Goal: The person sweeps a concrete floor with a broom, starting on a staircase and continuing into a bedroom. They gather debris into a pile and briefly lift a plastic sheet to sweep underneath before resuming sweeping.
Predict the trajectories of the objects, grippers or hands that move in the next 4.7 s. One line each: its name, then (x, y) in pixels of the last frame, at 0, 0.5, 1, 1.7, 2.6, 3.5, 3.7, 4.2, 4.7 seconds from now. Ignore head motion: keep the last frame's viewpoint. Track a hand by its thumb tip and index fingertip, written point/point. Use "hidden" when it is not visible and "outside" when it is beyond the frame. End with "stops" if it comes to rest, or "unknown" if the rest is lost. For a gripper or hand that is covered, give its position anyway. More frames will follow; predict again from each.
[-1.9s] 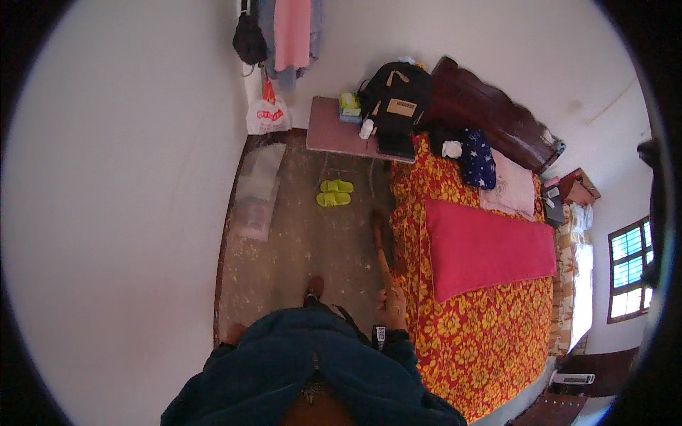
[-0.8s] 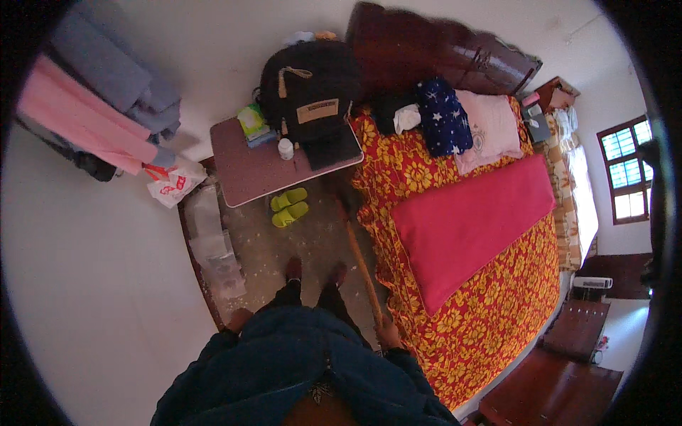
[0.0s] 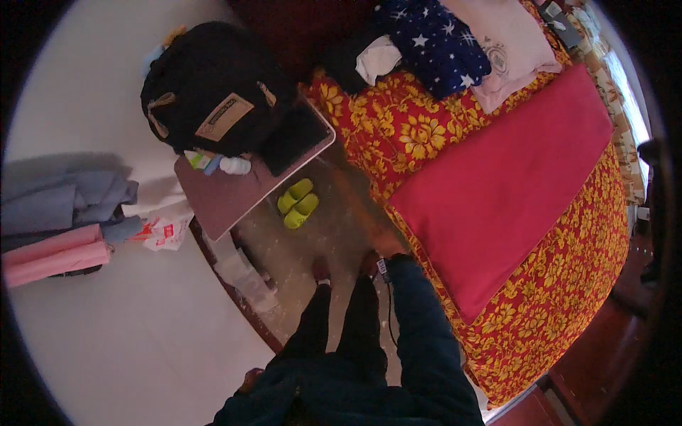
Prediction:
wooden-handled broom: (357, 208) (399, 276) (393, 259) (405, 364) (402, 277) (446, 357) (448, 361) (435, 345) (425, 345)
left hand: (267, 372)/(266, 371) (274, 349)/(271, 351) (264, 352)/(261, 351) (259, 306)/(258, 305) (229, 321)/(227, 317) (243, 313)/(242, 306) (248, 301)/(248, 297) (269, 303)/(269, 297) (275, 296)/(274, 292)
right hand: (372, 236)/(374, 227) (421, 349)/(429, 333) (388, 316)/(397, 308) (380, 417)/(391, 410) (394, 307)/(393, 306) (419, 371)/(425, 368) (417, 374)/(426, 372) (405, 347)/(411, 347) (396, 354)/(394, 350)

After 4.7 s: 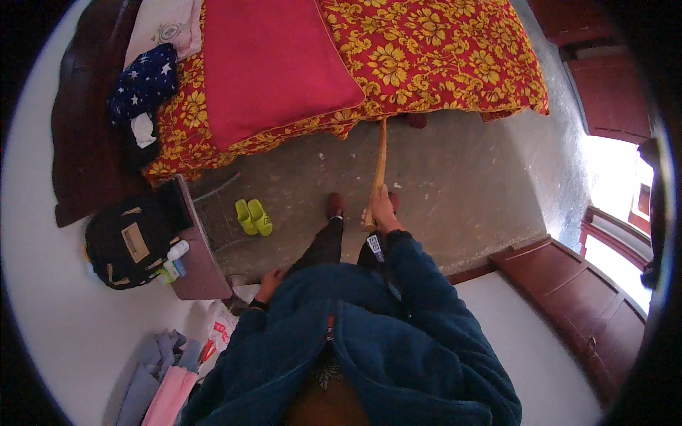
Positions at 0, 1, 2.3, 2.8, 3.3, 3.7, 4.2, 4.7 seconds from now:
wooden-handled broom: (382, 154) (436, 155) (355, 218) (399, 200) (368, 245) (353, 261) (253, 329) (329, 336)
dark red slipper: (416, 120) (416, 120) (416, 120) (416, 120) (313, 166) (302, 162) stops
dark red slipper: hidden hidden (334, 209) (357, 171) (332, 198) (323, 192) stops
left hand: (283, 272)/(282, 271) (331, 298)/(331, 299) (331, 310)/(333, 310) (332, 308)/(334, 308) (335, 301)/(335, 303) (328, 305)/(328, 304) (283, 317)/(263, 311) (345, 357)/(340, 362)
right hand: (374, 189)/(374, 188) (434, 201)/(438, 192) (394, 245)/(392, 237) (425, 235)/(425, 228) (420, 268)/(417, 265) (423, 295)/(413, 275) (271, 359)/(272, 353) (339, 181)/(337, 176)

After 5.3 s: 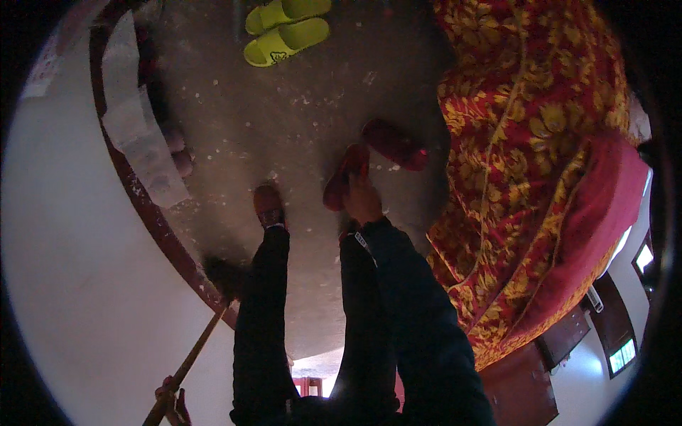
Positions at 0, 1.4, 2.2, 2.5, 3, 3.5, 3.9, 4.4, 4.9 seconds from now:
wooden-handled broom: (198, 347) (193, 336) (180, 366) (205, 402) outside (124, 140) (93, 87) (100, 195) (214, 381)
dark red slipper: (395, 145) (381, 136) (294, 81) stops
dark red slipper: (345, 177) (375, 168) (299, 118) stops
left hand: (171, 391)/(163, 380) (165, 377)/(159, 373) (197, 386)/(185, 378) (232, 412)/(218, 408) outside (246, 372)/(257, 369) (321, 385)/(326, 378) (353, 370)/(357, 361) (381, 336)/(380, 329)
right hand: (348, 194)/(354, 177) (376, 168)/(392, 148) (279, 306)/(266, 272) outside unknown

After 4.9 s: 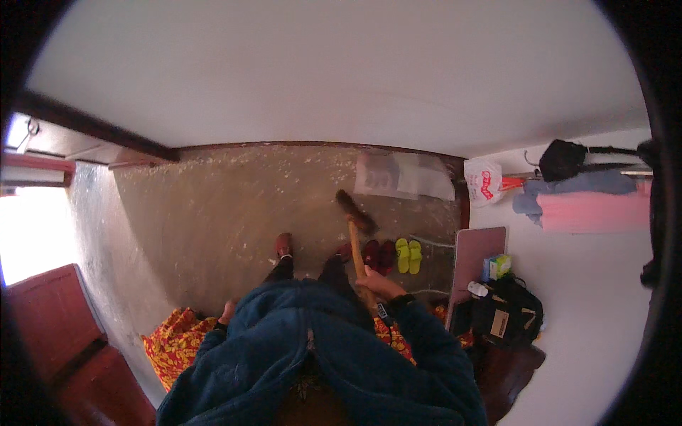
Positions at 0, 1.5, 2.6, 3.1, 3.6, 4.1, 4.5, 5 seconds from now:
wooden-handled broom: (356, 250) (224, 216) (281, 227) (326, 213) (323, 233) (327, 223) (331, 220) (321, 217)
translucent plastic sheet: (403, 176) (403, 176) (403, 176) (403, 176) (403, 176) (403, 176) (408, 178) (418, 163)
left hand: (251, 304)/(250, 301) (232, 304)/(229, 299) (267, 247)/(265, 239) (340, 225)/(337, 220) (354, 248)/(340, 245) (347, 245)/(340, 241) (350, 243)/(343, 238) (338, 245)/(332, 239)
right hand: (354, 280)/(355, 268) (235, 236)/(239, 235) (372, 221)/(368, 223) (411, 235)/(412, 234) (409, 214)/(412, 217) (410, 200)/(412, 202) (412, 197)/(413, 198) (424, 163)/(435, 161)

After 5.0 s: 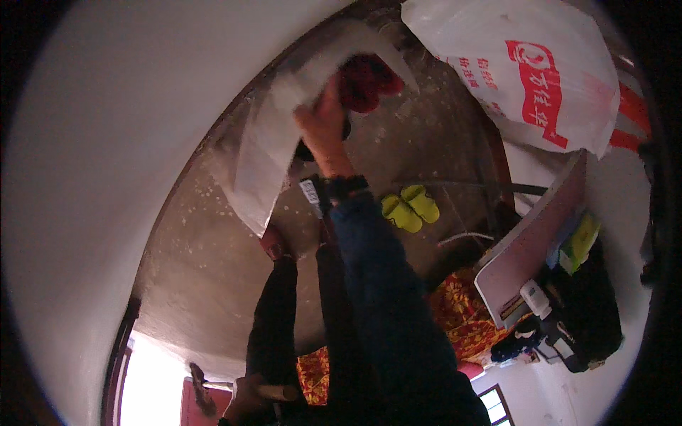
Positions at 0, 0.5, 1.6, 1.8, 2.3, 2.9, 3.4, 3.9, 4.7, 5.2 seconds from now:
translucent plastic sheet: (288, 106) (257, 95) (245, 95) (254, 126) (303, 121) (306, 127) (310, 119) (294, 117) (289, 125) (291, 127)
right hand: (296, 105)/(323, 65) (244, 110)/(260, 55) (244, 133)/(238, 81) (270, 131)/(272, 80) (335, 146)/(342, 138) (317, 170)/(315, 176) (338, 154)/(349, 151) (285, 195)/(287, 196) (279, 201)/(279, 206) (271, 207)/(268, 212)

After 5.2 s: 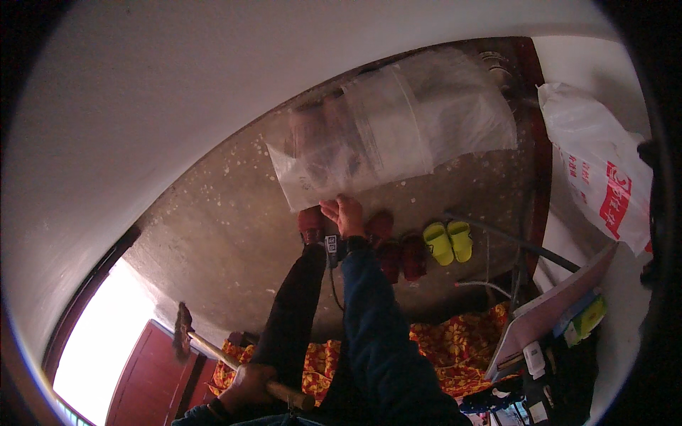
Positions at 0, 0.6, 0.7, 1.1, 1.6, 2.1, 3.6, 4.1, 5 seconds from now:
wooden-handled broom: (226, 359) (222, 370) (217, 372) (198, 393) (222, 391) (238, 340) (228, 394) outside (141, 368)
left hand: (278, 394)/(271, 380) (278, 388)/(277, 378) (271, 396)/(272, 387) (268, 416)/(270, 409) (263, 400)/(261, 392) (225, 389)/(221, 378) outside outside (202, 425)/(203, 417)
right hand: (336, 195)/(331, 199) (366, 308)/(368, 284) (381, 350)/(385, 323) outside/(272, 425) (281, 424)/(268, 400) (304, 374)/(304, 364) (282, 425)/(283, 416) outside (147, 373)/(150, 371)

